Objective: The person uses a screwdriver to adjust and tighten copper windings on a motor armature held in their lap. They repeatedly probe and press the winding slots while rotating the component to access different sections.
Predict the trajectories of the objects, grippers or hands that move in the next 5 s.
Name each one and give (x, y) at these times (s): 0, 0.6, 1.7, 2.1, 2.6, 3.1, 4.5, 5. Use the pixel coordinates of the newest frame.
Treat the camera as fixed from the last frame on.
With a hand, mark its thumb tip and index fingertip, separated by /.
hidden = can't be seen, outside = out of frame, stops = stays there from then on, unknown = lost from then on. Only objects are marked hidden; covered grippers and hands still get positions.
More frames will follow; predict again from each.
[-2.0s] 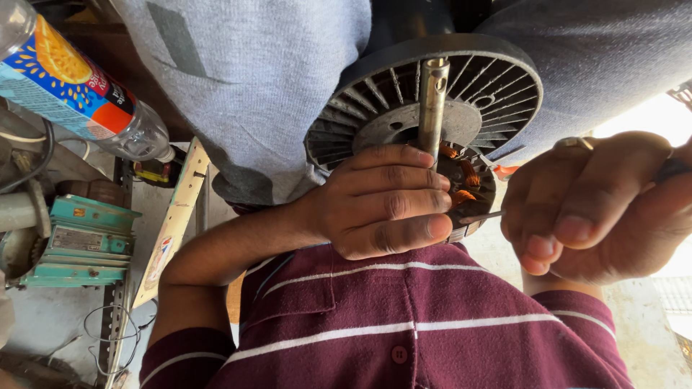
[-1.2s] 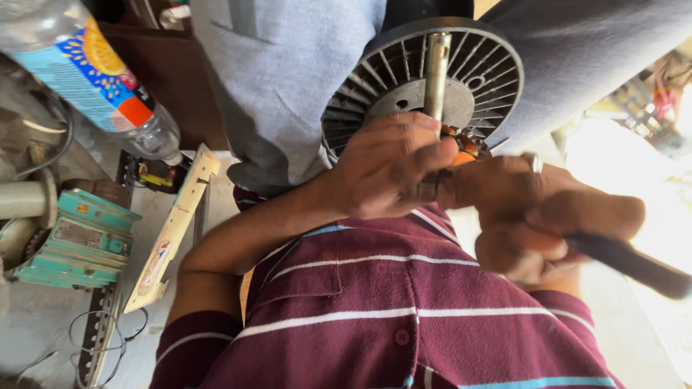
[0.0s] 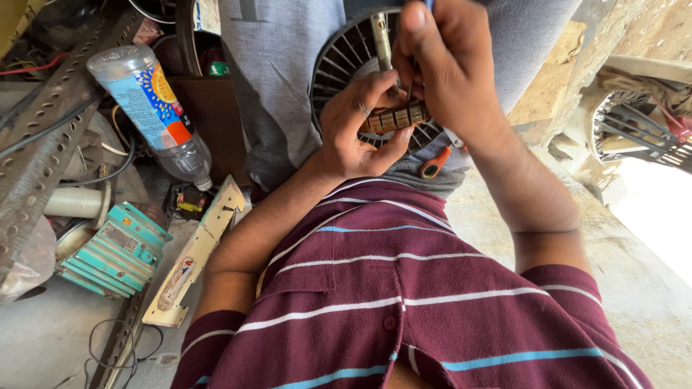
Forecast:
motor armature with copper windings and steel shaft: (391, 112) (387, 107) (404, 101) (404, 101) (405, 101) (402, 104) (398, 80) (399, 88)
blue-handled screwdriver: (422, 27) (428, 35) (460, 199) (454, 165) (458, 184) (461, 161) (555, 216) (497, 141)
left hand: (409, 124)/(393, 67) (412, 115)/(383, 56) (417, 114)/(402, 78) (416, 112)/(403, 72) (418, 112)/(406, 80) (415, 114)/(405, 81) (418, 98)/(419, 29) (400, 105)/(389, 52)
right hand: (416, 16)/(414, 60) (413, 40)/(415, 68) (441, 171)/(451, 172) (432, 137)/(436, 141) (431, 156)/(440, 151) (428, 141)/(433, 138) (553, 214)/(531, 187) (486, 134)/(474, 121)

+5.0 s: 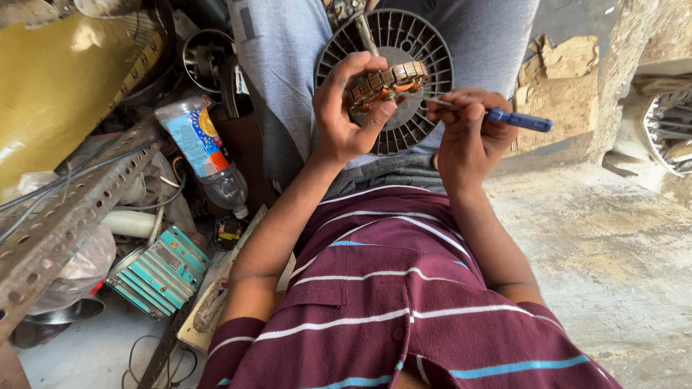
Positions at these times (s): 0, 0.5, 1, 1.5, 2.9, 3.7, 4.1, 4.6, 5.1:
blue-handled screwdriver: (489, 113) (476, 103) (447, 145) (430, 161) (449, 149) (416, 159) (415, 104) (423, 143) (434, 102)
left hand: (390, 99)/(368, 54) (384, 90)/(354, 37) (390, 88)/(360, 34) (387, 88)/(368, 47) (388, 86)/(368, 52) (388, 84)/(374, 60) (394, 88)/(370, 77) (395, 88)/(375, 69) (400, 88)/(382, 70)
right hand: (475, 108)/(464, 100) (464, 100)/(452, 90) (425, 133)/(429, 120) (411, 132)/(417, 126) (425, 112)/(426, 117) (393, 130)/(398, 124) (403, 110)/(394, 97) (398, 123)/(396, 107) (417, 92)/(415, 92)

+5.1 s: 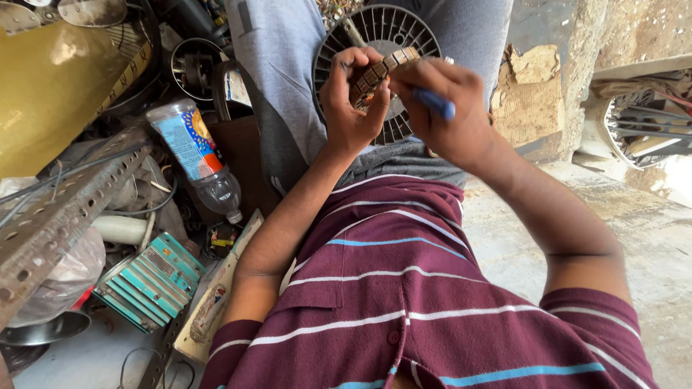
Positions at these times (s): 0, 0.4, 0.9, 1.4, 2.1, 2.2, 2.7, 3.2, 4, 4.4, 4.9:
motor armature with copper windings and steel shaft: (381, 71) (386, 71) (387, 79) (393, 76) (393, 86) (394, 87) (389, 86) (388, 94) (415, 76) (418, 72) (416, 67)
blue-handled screwdriver: (419, 95) (426, 113) (431, 124) (450, 145) (448, 140) (444, 118) (446, 117) (435, 62) (492, 46) (503, 48) (511, 29)
left hand: (386, 84)/(369, 66) (389, 81)/(374, 58) (392, 85)/(374, 63) (400, 90)/(381, 64) (397, 98)/(378, 79) (397, 99)/(378, 79) (394, 98)/(374, 78) (401, 101)/(378, 83) (431, 93)/(416, 62) (435, 93)/(416, 63) (437, 91)/(406, 44)
right hand: (403, 86)/(401, 85) (401, 94)/(404, 87) (399, 96)/(403, 95) (430, 129)/(431, 126) (416, 115)/(422, 114) (415, 105)/(419, 107) (412, 102)/(416, 99) (404, 85)/(413, 85) (482, 47)/(451, 56) (505, 53)/(467, 59) (516, 34)/(479, 50)

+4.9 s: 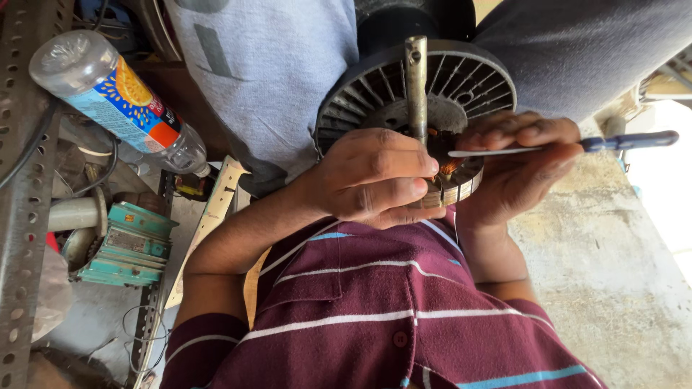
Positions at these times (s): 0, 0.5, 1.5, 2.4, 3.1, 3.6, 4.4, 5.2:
motor armature with copper windings and steel shaft: (432, 158) (432, 156) (428, 172) (423, 173) (419, 167) (416, 175) (409, 182) (413, 182)
blue-handled screwdriver: (573, 145) (603, 175) (470, 256) (504, 204) (515, 230) (508, 201) (501, 201) (497, 233)
left hand: (445, 220)/(425, 189) (444, 212)/(436, 187) (443, 186)/(427, 158) (437, 188)/(423, 157) (437, 191)/(415, 170) (433, 193)/(410, 177) (431, 200)/(407, 177) (429, 192)/(407, 180)
right hand: (575, 157)/(521, 146) (588, 184)/(556, 170) (449, 218)/(464, 212) (477, 187)/(484, 173) (474, 205)/(473, 187) (486, 188)/(489, 172) (485, 193)/(486, 176) (468, 208)/(475, 195)

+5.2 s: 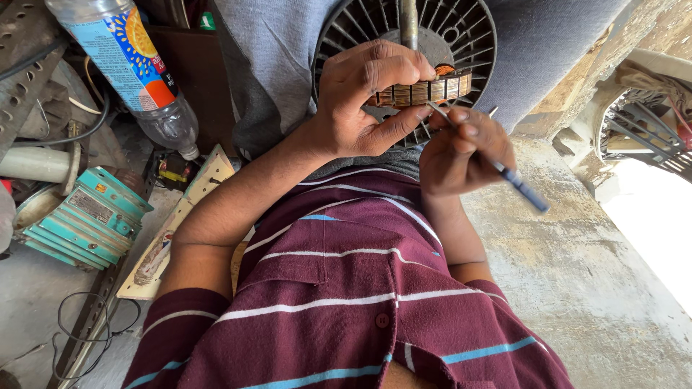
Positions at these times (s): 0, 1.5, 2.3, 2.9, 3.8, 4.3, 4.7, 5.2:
motor armature with copper windings and steel shaft: (416, 90) (430, 81) (440, 86) (432, 89) (391, 98) (377, 107) (368, 112) (366, 104)
blue-handled screwdriver: (493, 163) (499, 143) (510, 156) (519, 148) (488, 136) (419, 96) (385, 70) hidden
left hand: (430, 108)/(413, 78) (431, 108)/(425, 80) (436, 116)/(432, 71) (430, 112)/(436, 68) (376, 95)/(410, 47) (446, 126)/(475, 99) (388, 100)/(390, 71) (395, 74)/(379, 70)
right hand: (465, 141)/(470, 129) (468, 134)/(473, 119) (462, 140)/(471, 131) (462, 132)/(469, 127) (399, 117)/(409, 104) (383, 77)/(377, 45) (391, 101)/(400, 79) (410, 141)/(438, 135)

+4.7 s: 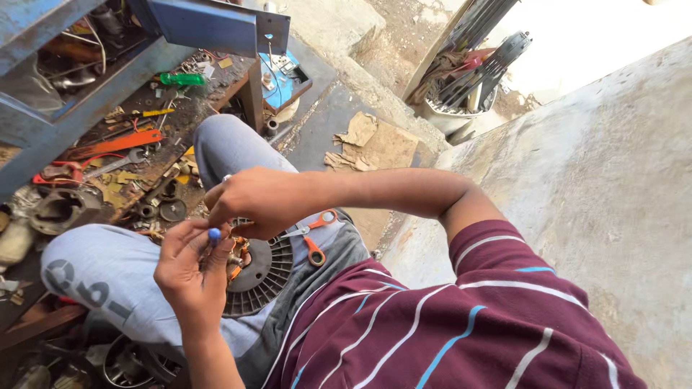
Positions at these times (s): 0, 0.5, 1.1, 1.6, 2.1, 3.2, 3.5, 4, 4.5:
motor armature with copper windings and steel shaft: (234, 253) (244, 250) (242, 238) (248, 228) (259, 224) (258, 207) (259, 208) (264, 202) (266, 198)
blue-handled screwdriver: (215, 233) hidden hidden (243, 194) (255, 191) (316, 199) (311, 118) (297, 133) (273, 138)
left hand: (232, 239)/(220, 231) (234, 227)/(232, 233) (244, 203)/(243, 196) (246, 203)/(259, 193) (259, 200)/(270, 191) (281, 203)/(252, 205) (278, 199)/(245, 202) (289, 207)/(259, 204) (289, 207)/(262, 201)
right hand: (241, 236)/(228, 228) (235, 241)/(244, 225) (223, 224)/(173, 220) unknown

